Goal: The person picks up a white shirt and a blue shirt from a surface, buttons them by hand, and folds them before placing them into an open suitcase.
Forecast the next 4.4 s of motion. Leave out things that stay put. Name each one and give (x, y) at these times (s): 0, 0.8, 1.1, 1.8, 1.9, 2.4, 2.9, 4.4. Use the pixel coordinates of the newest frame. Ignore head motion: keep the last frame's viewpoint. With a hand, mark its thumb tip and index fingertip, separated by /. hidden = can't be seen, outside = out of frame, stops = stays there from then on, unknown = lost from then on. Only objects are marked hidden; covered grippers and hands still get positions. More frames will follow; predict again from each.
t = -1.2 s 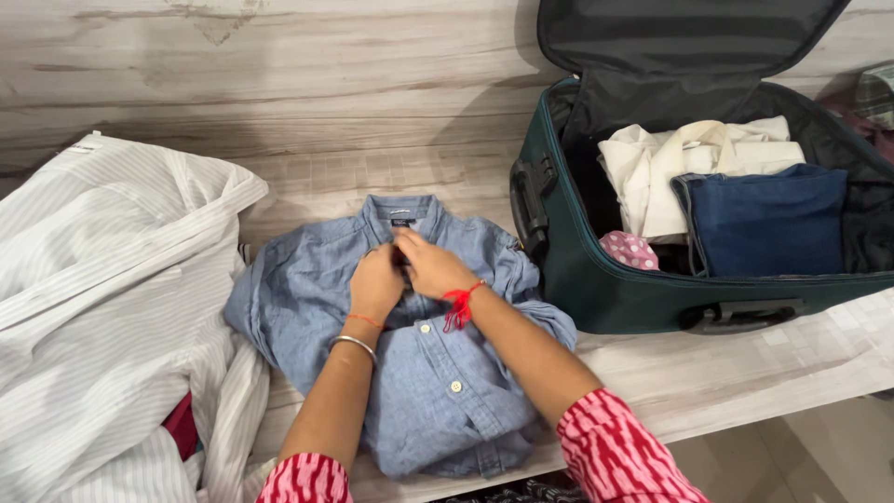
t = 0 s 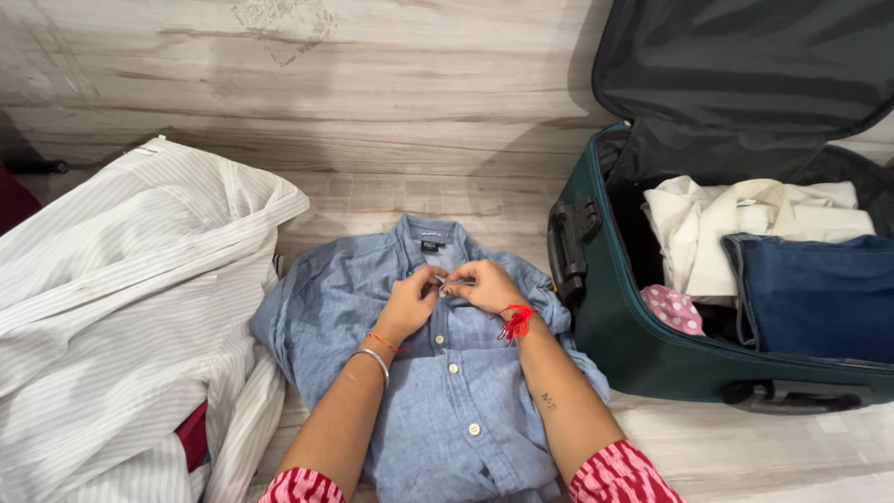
left hand: (435, 288)/(442, 273) (434, 290)/(433, 287) (434, 288)/(433, 280) (441, 285)/(437, 279) (442, 285)/(437, 279) (445, 287)/(440, 285) (451, 300)/(445, 294) (442, 300)/(445, 292)

